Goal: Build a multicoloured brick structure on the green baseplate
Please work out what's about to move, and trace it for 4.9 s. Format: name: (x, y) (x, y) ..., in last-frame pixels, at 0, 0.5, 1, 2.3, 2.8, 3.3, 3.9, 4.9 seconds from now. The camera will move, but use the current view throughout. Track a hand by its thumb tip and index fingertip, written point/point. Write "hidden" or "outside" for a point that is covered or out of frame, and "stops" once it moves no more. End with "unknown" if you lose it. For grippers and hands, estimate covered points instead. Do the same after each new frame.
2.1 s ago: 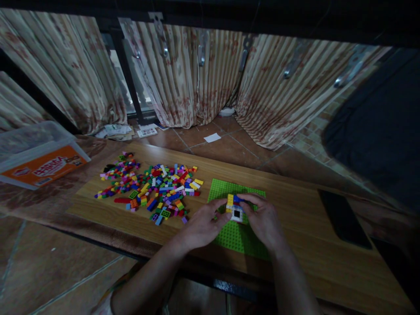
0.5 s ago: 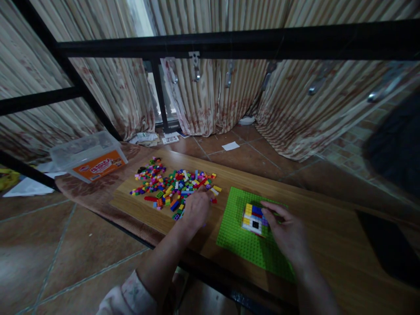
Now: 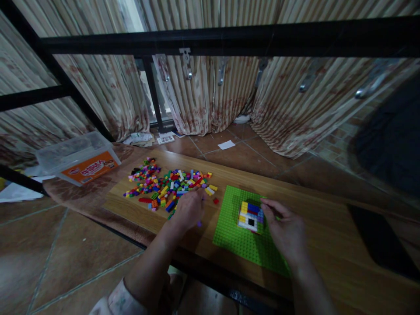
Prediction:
small white brick: hidden hidden hidden (229, 199) (218, 204) (199, 194) (177, 184) (194, 191)
tiny purple-blue brick: hidden hidden hidden (234, 203) (223, 205) (214, 206) hidden hidden
left hand: (201, 201)/(206, 200) (198, 199)/(205, 195) (203, 199)/(206, 196) (234, 202)/(235, 206) (220, 205)/(220, 213) (193, 188)/(195, 191) (181, 183)/(183, 185) (194, 196)/(199, 187)
right hand: (264, 205)/(259, 201) (263, 206)/(258, 203) (267, 205)/(263, 203) (231, 207)/(229, 200) (221, 210)/(222, 205) (214, 206)/(211, 203) (209, 197)/(209, 191) (213, 192)/(214, 191)

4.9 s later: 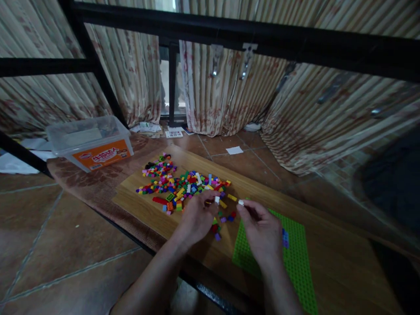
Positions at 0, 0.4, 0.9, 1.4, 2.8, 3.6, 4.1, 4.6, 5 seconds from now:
small white brick: (217, 199) (243, 218) (255, 226) (253, 224) (283, 237) (287, 236) (288, 237) (291, 242) (291, 242)
small white brick: (241, 203) (298, 233) (287, 229) (288, 231) hidden (294, 236) stops
left hand: (218, 205)/(223, 196) (244, 222)/(250, 215) (253, 231)/(258, 222) (251, 229)/(256, 221) (288, 239)/(280, 228) (264, 232)/(266, 221) (266, 236)/(271, 225) (267, 237)/(270, 224) (266, 237)/(267, 222)
right hand: (243, 206)/(241, 204) (298, 233)/(295, 229) (289, 231)/(284, 226) (290, 231)/(283, 227) (285, 246)/(280, 230) (288, 241)/(285, 231) (287, 242)/(283, 231) (293, 245)/(291, 229) (289, 237)/(285, 229)

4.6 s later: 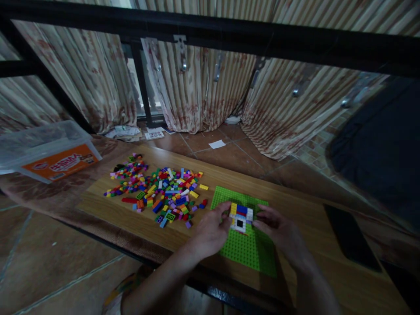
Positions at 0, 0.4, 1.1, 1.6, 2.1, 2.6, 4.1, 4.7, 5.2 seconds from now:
left hand: (230, 218)/(235, 206) (229, 218)/(232, 204) (173, 192)/(181, 195) (185, 194)/(187, 197) (192, 200)/(199, 194) (203, 194)/(207, 193) (162, 196)/(170, 191) (175, 199)/(177, 195) (171, 195)/(175, 194)
right hand: (254, 221)/(256, 208) (252, 214)/(252, 208) (260, 210)/(259, 208) (260, 210)/(260, 209) (261, 211)/(260, 208) (265, 210)/(263, 206) (259, 212)/(259, 210) stops

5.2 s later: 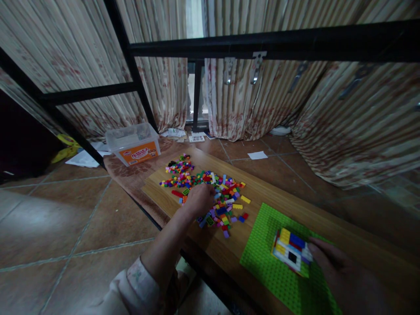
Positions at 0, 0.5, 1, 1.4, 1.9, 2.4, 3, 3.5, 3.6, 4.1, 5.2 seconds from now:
orange brick: hidden hidden hidden hidden hidden hidden hidden (262, 221) (265, 221) (264, 229) (299, 243)
blue brick: hidden hidden hidden hidden hidden hidden (201, 192) (255, 222) (258, 223) (255, 230) (213, 190)
left hand: (212, 197)/(216, 196) (203, 194)/(210, 192) (202, 203)/(205, 199) (202, 205)/(205, 200) (200, 201)/(203, 200) (196, 195)/(204, 195) (200, 194)/(208, 191) (259, 220)/(262, 201) (262, 222)/(265, 205) (269, 223)/(267, 224) (217, 193)/(215, 188)
right hand: (315, 250)/(307, 243) (312, 248)/(309, 243) (311, 246)/(308, 241) (313, 244)/(308, 239) (313, 243)/(306, 238) (308, 245)/(305, 241) (312, 244)/(309, 240) (266, 228)/(265, 212) (264, 229)/(260, 216) (256, 231)/(255, 224) (301, 247)/(297, 230)

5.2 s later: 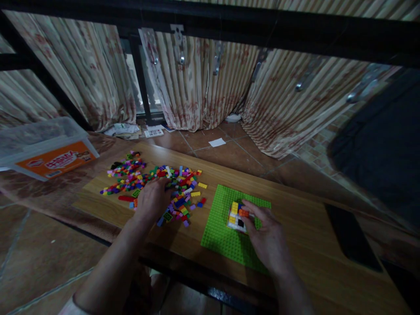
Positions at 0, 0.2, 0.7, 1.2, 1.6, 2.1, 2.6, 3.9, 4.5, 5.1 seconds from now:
left hand: (172, 189)/(171, 184) (173, 190)/(171, 182) (181, 187)/(181, 181) (189, 192)/(191, 188) (189, 193)/(191, 189) (188, 193)/(190, 191) (181, 189)/(186, 188) (187, 202)/(189, 201) (186, 200)/(191, 200) (185, 198)/(192, 198)
right hand: (245, 215)/(242, 202) (244, 216)/(241, 202) (248, 216)/(249, 213) (244, 215)/(243, 213) (244, 215)/(242, 213) (243, 215)/(240, 213) (264, 211)/(261, 207) (254, 212)/(254, 207) (253, 213)/(252, 209) (248, 213)/(246, 210)

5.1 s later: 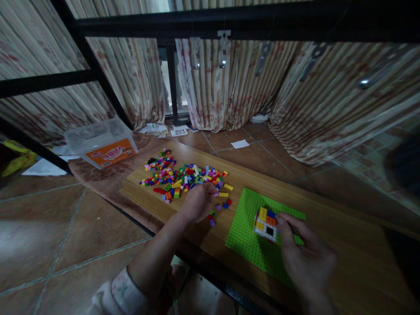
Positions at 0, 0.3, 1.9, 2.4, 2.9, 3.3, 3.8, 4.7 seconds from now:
left hand: (212, 196)/(218, 197) (213, 197)/(218, 199) (224, 209)/(228, 214) (229, 213)/(231, 215) (176, 215)/(172, 206) (191, 216)/(190, 205) (190, 207)/(189, 202) (193, 206)/(197, 206)
right hand: (282, 221)/(278, 217) (272, 222)/(268, 217) unknown

